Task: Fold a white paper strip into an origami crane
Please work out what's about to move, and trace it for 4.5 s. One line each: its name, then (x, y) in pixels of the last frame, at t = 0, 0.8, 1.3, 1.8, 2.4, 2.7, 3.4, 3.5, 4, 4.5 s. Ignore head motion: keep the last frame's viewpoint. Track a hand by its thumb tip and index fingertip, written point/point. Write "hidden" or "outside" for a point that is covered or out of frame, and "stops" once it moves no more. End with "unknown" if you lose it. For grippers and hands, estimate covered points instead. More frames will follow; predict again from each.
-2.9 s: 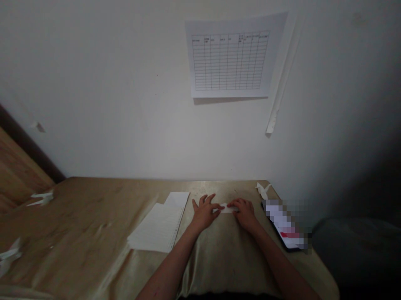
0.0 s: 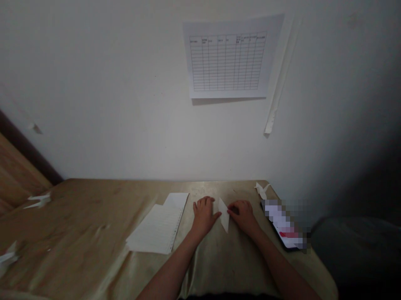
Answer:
left hand: (218, 214)/(215, 201) (219, 214)/(223, 210) stops

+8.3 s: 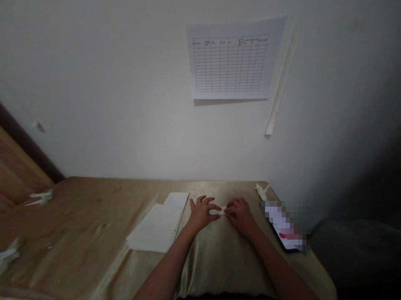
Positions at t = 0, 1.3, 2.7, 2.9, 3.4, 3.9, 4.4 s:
small white folded origami paper: (222, 211) (223, 199) (224, 201) (225, 201) (224, 202) (225, 202) (223, 205)
left hand: (219, 217)/(221, 210) (223, 207)/(225, 204) (223, 208)/(223, 205) (222, 207)/(223, 204) (219, 206)/(221, 204) stops
right hand: (227, 214)/(223, 213) (228, 202)/(227, 203) (226, 204)/(226, 206) stops

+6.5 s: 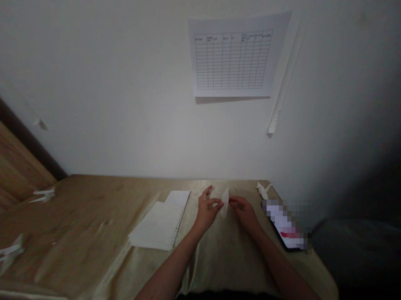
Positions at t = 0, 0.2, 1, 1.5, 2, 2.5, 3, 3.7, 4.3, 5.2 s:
small white folded origami paper: (226, 203) (226, 203) (226, 200) (225, 200) (225, 199) (226, 200) (227, 203) (227, 205) (226, 206) (226, 213)
left hand: (221, 203)/(221, 203) (221, 204)/(221, 202) (225, 207)/(226, 205) (226, 209)/(225, 204) (226, 209)/(225, 204) (224, 208)/(225, 203) (222, 208)/(223, 204) (223, 205)/(223, 205) (222, 209)/(222, 206) (222, 216)/(226, 209)
right hand: (231, 202)/(228, 200) (229, 204)/(228, 203) (229, 203)/(229, 205) (228, 203)/(228, 205) (228, 203)/(228, 206) (229, 202)/(228, 204) (230, 203)/(229, 204) (230, 204)/(231, 204) (231, 207)/(231, 206) (229, 211)/(228, 210)

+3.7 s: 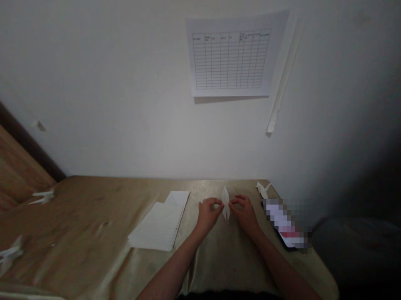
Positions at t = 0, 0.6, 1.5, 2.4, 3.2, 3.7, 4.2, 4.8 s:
small white folded origami paper: (226, 204) (225, 206) (225, 212) stops
left hand: (223, 205)/(222, 205) (221, 209)/(222, 205) (222, 215)/(225, 209) (223, 215)/(226, 208) (226, 212)/(224, 198) (220, 207)/(218, 205) (220, 209)/(220, 208) (221, 215)/(220, 213)
right hand: (230, 203)/(230, 204) (230, 206)/(230, 206) (229, 211)/(227, 210) (228, 212)/(228, 214) (227, 213)/(227, 211) (234, 208)/(229, 208) (233, 209)/(229, 207) (231, 211)/(227, 206)

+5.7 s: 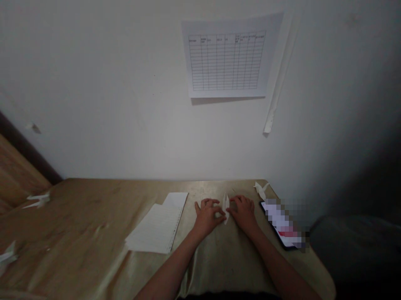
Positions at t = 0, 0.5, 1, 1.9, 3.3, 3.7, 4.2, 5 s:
left hand: (224, 219)/(224, 215) (222, 212)/(224, 206) (222, 210)/(224, 205) (223, 212)/(225, 200) (215, 204)/(216, 202) (215, 202)/(217, 203) (214, 203)/(215, 198) (218, 206)/(222, 197)
right hand: (230, 208)/(230, 201) (228, 207)/(228, 207) (228, 207)/(229, 207) (228, 208)/(227, 206) (231, 210)/(224, 209) stops

